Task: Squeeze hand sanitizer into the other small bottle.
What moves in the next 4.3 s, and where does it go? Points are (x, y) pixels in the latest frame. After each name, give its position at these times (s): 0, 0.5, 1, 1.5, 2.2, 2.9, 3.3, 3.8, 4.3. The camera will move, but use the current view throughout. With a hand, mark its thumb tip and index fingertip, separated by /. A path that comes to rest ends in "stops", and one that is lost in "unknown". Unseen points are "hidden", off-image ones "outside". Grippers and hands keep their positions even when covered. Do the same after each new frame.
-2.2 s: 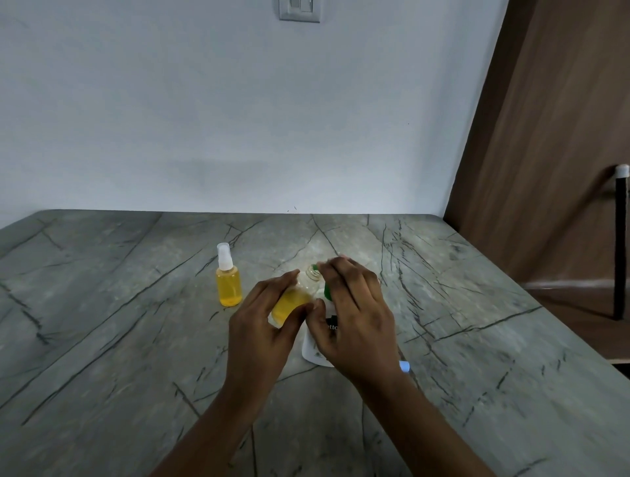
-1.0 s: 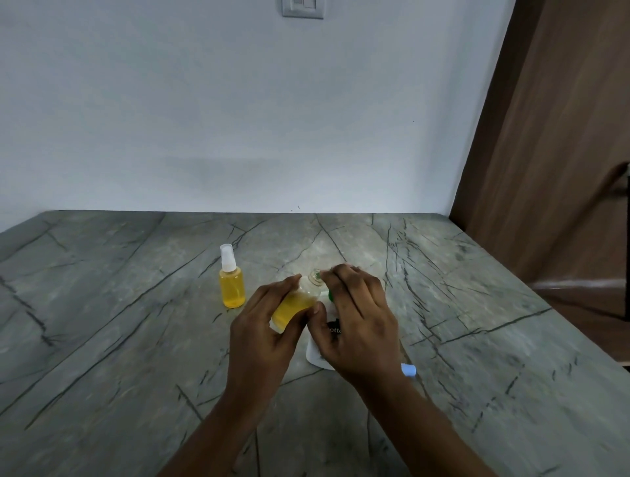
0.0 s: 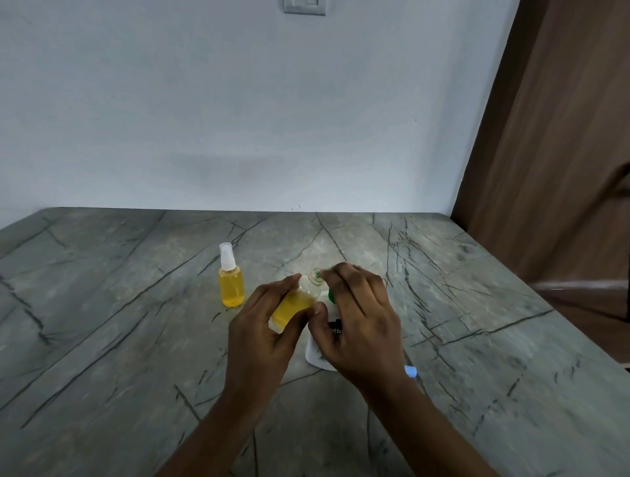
right hand: (318, 297)/(327, 269) (318, 291)/(327, 265) (317, 288)/(326, 266) (319, 290)/(327, 269) (322, 285)/(327, 265) (324, 282)/(327, 266) (323, 286)/(327, 269) (321, 278)/(324, 263) (321, 288)/(324, 260)

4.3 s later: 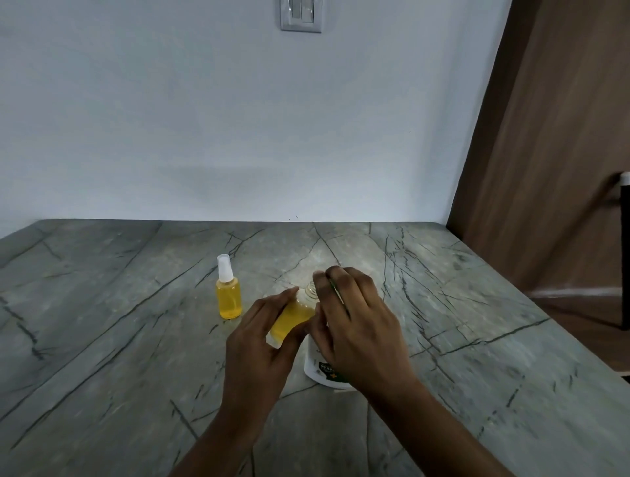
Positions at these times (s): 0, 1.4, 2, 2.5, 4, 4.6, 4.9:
right hand: (319, 300)/(322, 271) (336, 288)/(324, 279) (337, 295)/(329, 274) (337, 294)/(329, 277) (334, 300)/(326, 283) stops

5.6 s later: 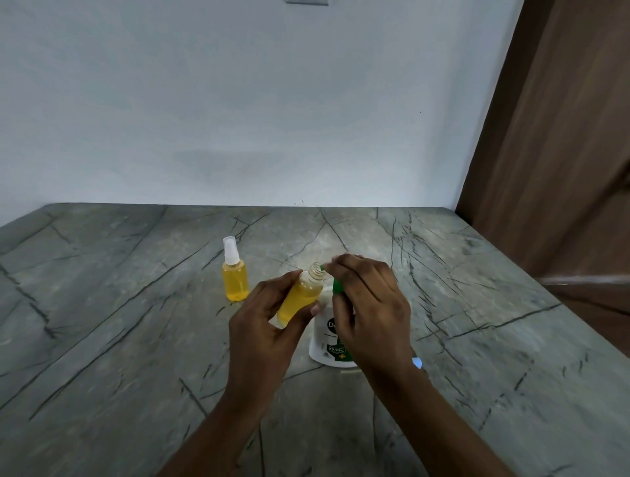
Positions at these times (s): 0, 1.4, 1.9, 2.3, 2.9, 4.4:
right hand: (343, 278)/(333, 261) (329, 288)/(331, 262) (331, 284)/(330, 266) (337, 274)/(329, 263) (333, 286)/(331, 266) (338, 281)/(331, 259)

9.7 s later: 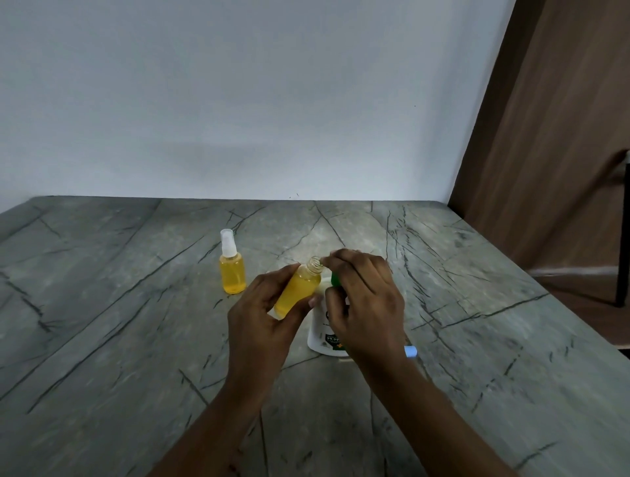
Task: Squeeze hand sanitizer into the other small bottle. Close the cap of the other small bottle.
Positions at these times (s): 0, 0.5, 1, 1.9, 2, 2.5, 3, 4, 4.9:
small clear bottle of yellow liquid: (298, 289) (300, 288) (299, 288) (300, 288) (300, 288) (300, 287) (297, 285) (286, 288) (269, 346)
blue spray cap with dip tube: (409, 351) (409, 351) (409, 351) (409, 351) (409, 351) (409, 351) (409, 351) (409, 351) (387, 326)
left hand: (317, 295)/(298, 264) (318, 295)/(299, 264) (317, 296)/(298, 264) (317, 296)/(300, 263) (317, 296)/(298, 262) (317, 295)/(298, 264) (314, 294)/(297, 266) (298, 287)/(285, 268) (285, 349)/(268, 317)
right hand: (338, 273)/(329, 256) (340, 271)/(329, 251) (338, 273)/(328, 256) (338, 272)/(329, 254) (338, 271)/(329, 251) (338, 271)/(327, 254) (332, 277)/(326, 246) (393, 332)/(383, 303) (374, 337)/(368, 312)

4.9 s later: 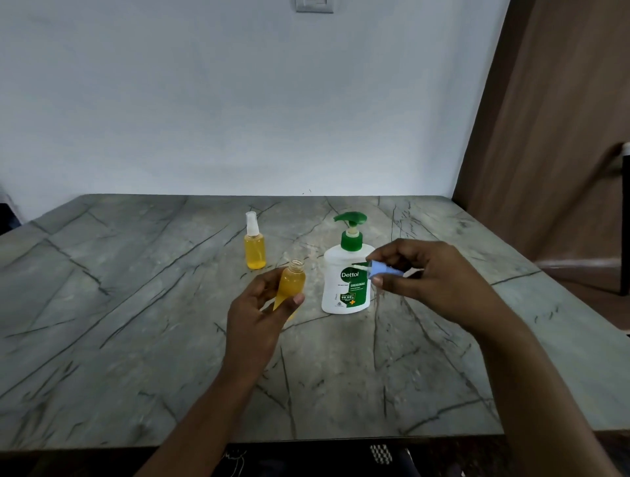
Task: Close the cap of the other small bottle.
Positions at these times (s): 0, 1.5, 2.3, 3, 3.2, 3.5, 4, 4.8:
small clear bottle of yellow liquid: (289, 291) (295, 297) (296, 298) (300, 304) (300, 303) (301, 302) (304, 302) (298, 301)
blue spray cap with dip tube: (382, 270) (312, 270) (310, 268) (305, 265) (306, 261) (304, 264) (306, 263) (298, 268)
left hand: (302, 295)/(289, 268) (306, 303)/(297, 275) (308, 303)/(300, 276) (308, 305)/(304, 279) (307, 302)/(302, 278) (310, 299)/(304, 277) (312, 299)/(308, 277) (303, 302)/(300, 278)
right hand: (372, 279)/(367, 260) (314, 279)/(298, 268) (303, 286)/(300, 272) (296, 277)/(299, 267) (278, 269)/(311, 265) (305, 274)/(292, 254) (301, 275)/(291, 254) (287, 295)/(293, 265)

